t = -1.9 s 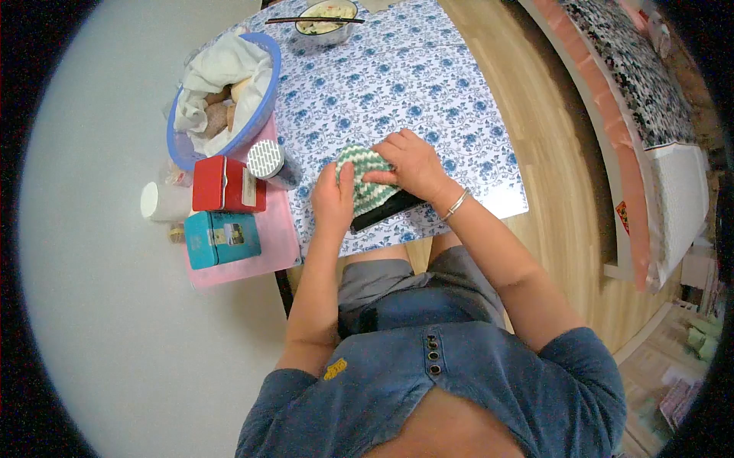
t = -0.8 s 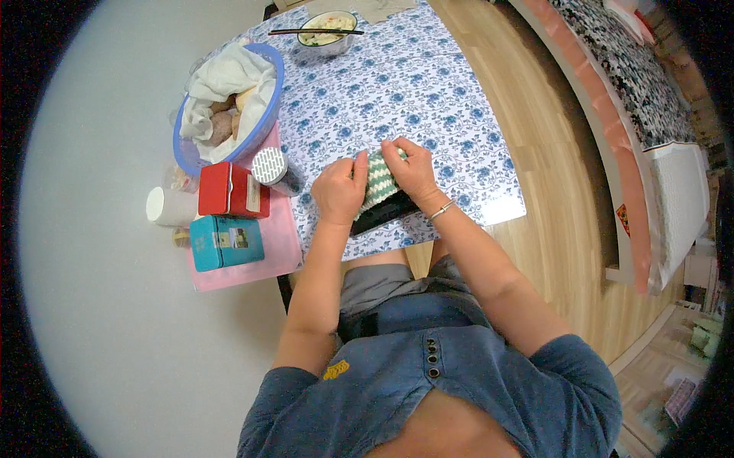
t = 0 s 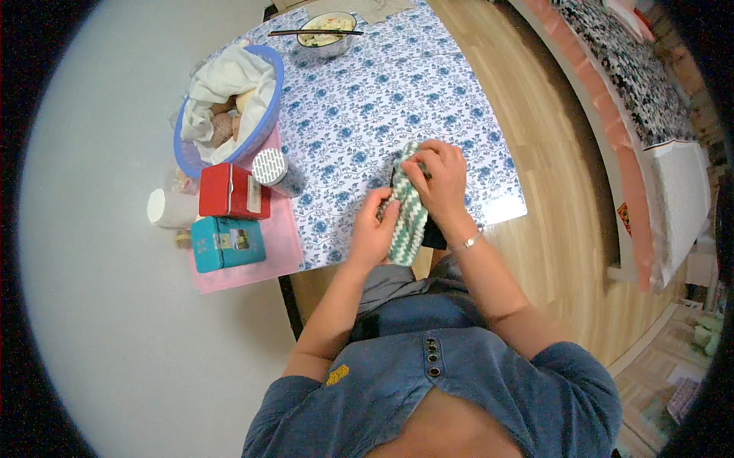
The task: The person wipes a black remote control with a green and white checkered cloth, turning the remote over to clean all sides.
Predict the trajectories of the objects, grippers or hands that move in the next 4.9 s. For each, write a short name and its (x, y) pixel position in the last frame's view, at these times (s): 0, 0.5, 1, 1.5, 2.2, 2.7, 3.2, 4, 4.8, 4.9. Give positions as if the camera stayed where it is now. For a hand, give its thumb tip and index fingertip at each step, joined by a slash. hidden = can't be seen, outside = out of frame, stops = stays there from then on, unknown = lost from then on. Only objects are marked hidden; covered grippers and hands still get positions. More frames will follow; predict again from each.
green and white knitted cloth: (407, 206) (417, 184) (421, 188) (418, 180) (417, 176) (412, 188) (423, 204) (423, 225) (415, 170) (415, 171)
black remote-like device: (429, 227) (435, 204) (433, 203) (437, 201) (439, 202) (440, 190) (425, 179) (424, 186) (429, 192) (433, 188)
left hand: (396, 204)/(393, 195) (403, 196)/(403, 175) (405, 239)/(407, 213) (404, 218)/(404, 187) (411, 189)/(411, 166) (411, 234)/(405, 202) (431, 241)/(415, 209) (396, 250)/(399, 229) (429, 211)/(421, 183) (428, 212)/(420, 185)
right hand: (405, 164)/(415, 162) (404, 204)/(429, 175) (416, 208)/(427, 168) (412, 206)/(426, 167) (411, 207)/(428, 170) (425, 207)/(422, 185) (422, 240)/(431, 223) (435, 249)/(443, 237) (422, 179)/(427, 165) (425, 183)/(426, 170)

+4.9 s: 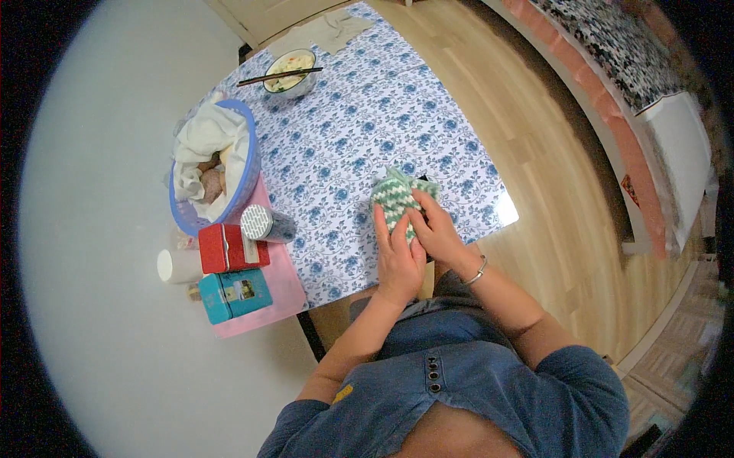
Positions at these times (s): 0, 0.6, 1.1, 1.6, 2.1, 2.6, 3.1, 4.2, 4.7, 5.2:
green and white knitted cloth: (397, 199) (390, 204) (387, 194) (395, 206) (411, 237) (422, 240) (405, 199) (406, 213) (402, 216) (403, 206)
black remote-like device: (417, 213) (428, 228) (428, 207) (430, 210) (414, 204) (406, 209) (413, 217) (426, 221) (427, 225) (426, 209)
left hand: (416, 238)/(403, 213) (421, 237)/(402, 212) (421, 240)/(396, 218) (415, 261)/(407, 242) (403, 278)/(408, 263) (397, 281)/(412, 260) (431, 250)/(428, 220) (419, 255)/(429, 242) (425, 252)/(429, 243) (423, 247)/(429, 238)
right hand: (409, 209)/(409, 195) (375, 187)/(379, 184) (380, 223)/(380, 212) (398, 240)/(394, 221) (413, 273)/(410, 255) (442, 243)/(440, 227) (420, 199)/(421, 187) (421, 194)/(422, 188) (368, 201)/(370, 177) (373, 210)/(361, 205)

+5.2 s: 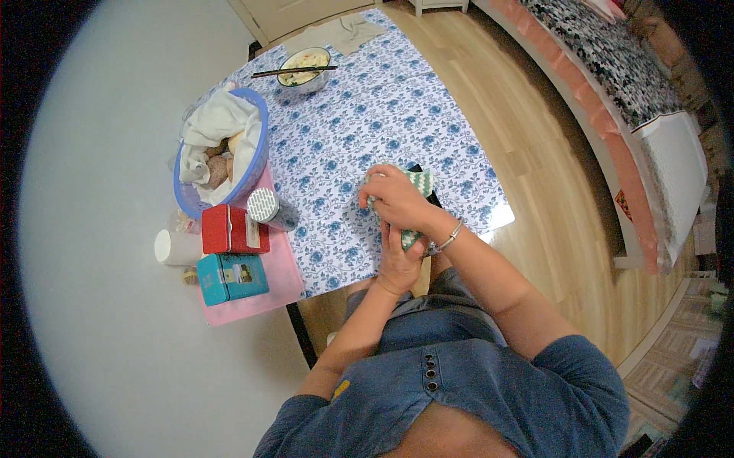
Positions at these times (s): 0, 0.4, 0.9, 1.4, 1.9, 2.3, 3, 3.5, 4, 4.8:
green and white knitted cloth: (405, 202) (404, 205) (410, 226) (417, 243) (388, 186) (378, 194) (377, 191) (359, 213) (373, 205) (358, 214)
black remote-like device: (427, 205) (407, 195) (401, 197) (403, 204) (414, 225) (413, 220) (384, 228) (375, 244) (381, 237) (375, 240)
left hand: (421, 243)/(428, 232) (419, 256)/(411, 229) (402, 267)/(399, 257) (400, 273)/(394, 268) (401, 221)/(383, 218) (423, 229)/(396, 213) (366, 208)/(366, 207) (349, 235)/(342, 224) (352, 192)/(348, 201) (330, 209)/(336, 203)
right hand: (376, 203)/(364, 198) (388, 217)/(394, 178) (400, 244)/(411, 206) (425, 256)/(424, 229) (394, 183)/(393, 166) (370, 184)/(371, 174) (395, 190)/(387, 170) (378, 201)/(371, 175) (371, 180)/(386, 184) (343, 198)/(358, 199)

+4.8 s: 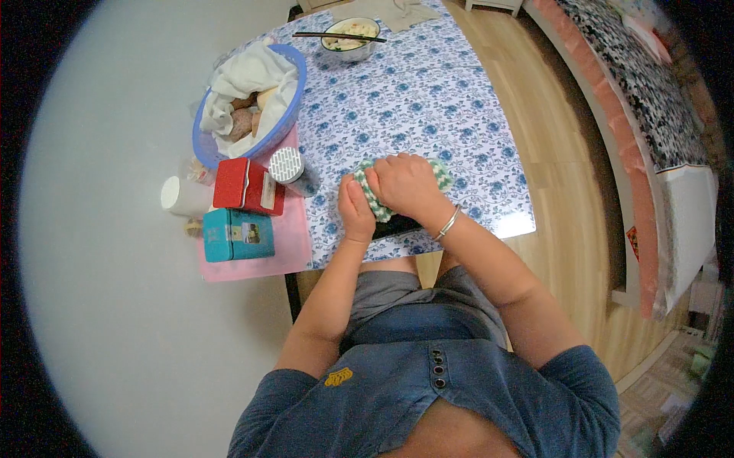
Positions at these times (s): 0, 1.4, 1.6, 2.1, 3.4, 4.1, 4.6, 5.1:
green and white knitted cloth: (382, 192) (406, 198) (405, 196) (405, 195) (381, 190) (402, 217) (396, 226) (399, 233)
black remote-like device: (395, 222) (401, 222) (406, 222) (401, 219) (397, 219) (402, 191) (393, 195) (393, 198)
left hand: (354, 182)/(361, 177) (408, 172)/(395, 183) (420, 161)/(402, 186) (421, 164)/(403, 178) (371, 214)/(349, 192) (388, 244)/(392, 227) (382, 245)/(381, 234) (394, 251)/(388, 236)
right hand: (370, 173)/(385, 177) (424, 157)/(417, 160) (430, 154)/(421, 163) (431, 152)/(422, 163) (374, 205)/(366, 186) (418, 230)/(414, 214) (414, 231)/(416, 222) (418, 242)/(416, 224)

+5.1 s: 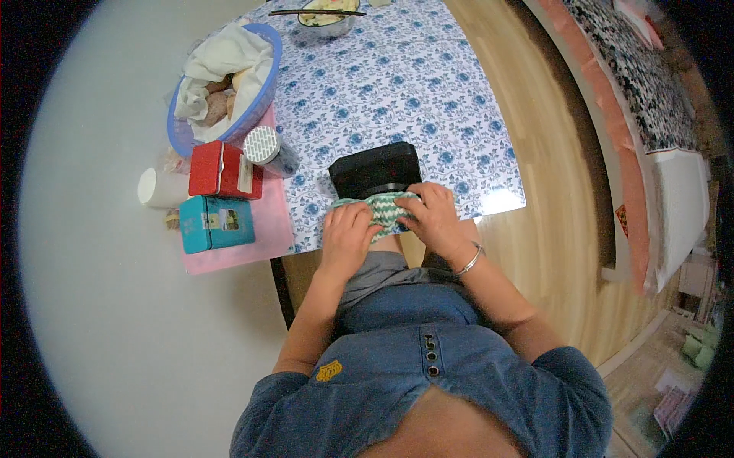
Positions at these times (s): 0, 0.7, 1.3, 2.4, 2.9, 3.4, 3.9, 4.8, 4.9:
green and white knitted cloth: (383, 211) (387, 212) (368, 206) (366, 209) (391, 193) (391, 203) (396, 197) stops
left hand: (378, 230)/(371, 214) (375, 224)/(369, 210) (364, 224)/(358, 207) (359, 221)/(349, 207) (374, 207)/(372, 189) (374, 209)/(370, 201) (379, 209)/(373, 200) stops
right hand: (403, 219)/(400, 201) (409, 212)/(410, 201) (377, 209)/(364, 191) (379, 212)/(378, 201) (403, 189)/(409, 178) (396, 186)/(404, 189) (402, 199)/(412, 193) stops

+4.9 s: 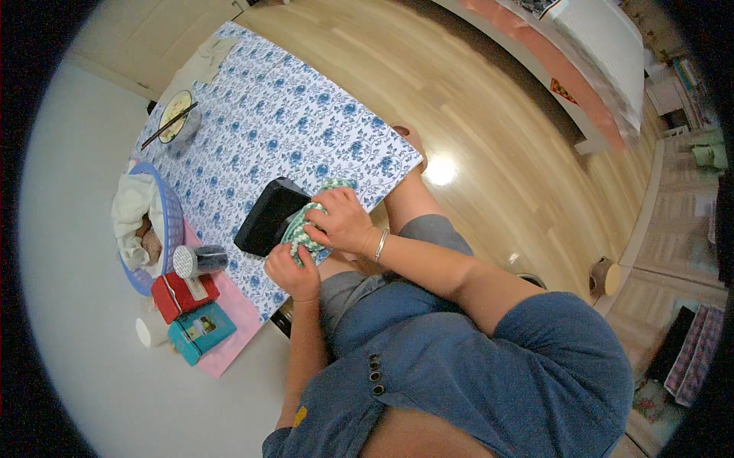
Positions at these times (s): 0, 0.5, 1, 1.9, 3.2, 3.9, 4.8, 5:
green and white knitted cloth: (306, 228) (305, 228) (304, 228) (304, 229) (330, 220) (328, 231) (326, 242) (320, 244)
left hand: (300, 245)/(289, 242) (298, 246)/(287, 242) (298, 246)/(287, 244) (298, 246)/(286, 243) (324, 237)/(317, 231) (322, 252)/(308, 238) (303, 262)/(295, 257) (292, 258)/(283, 244)
right hand: (310, 229)/(313, 216) (309, 229)/(313, 217) (308, 229)/(315, 217) (308, 229)/(314, 218) (327, 205)/(330, 200) (332, 209)/(333, 184) (347, 214)/(353, 198) (351, 220)/(356, 205)

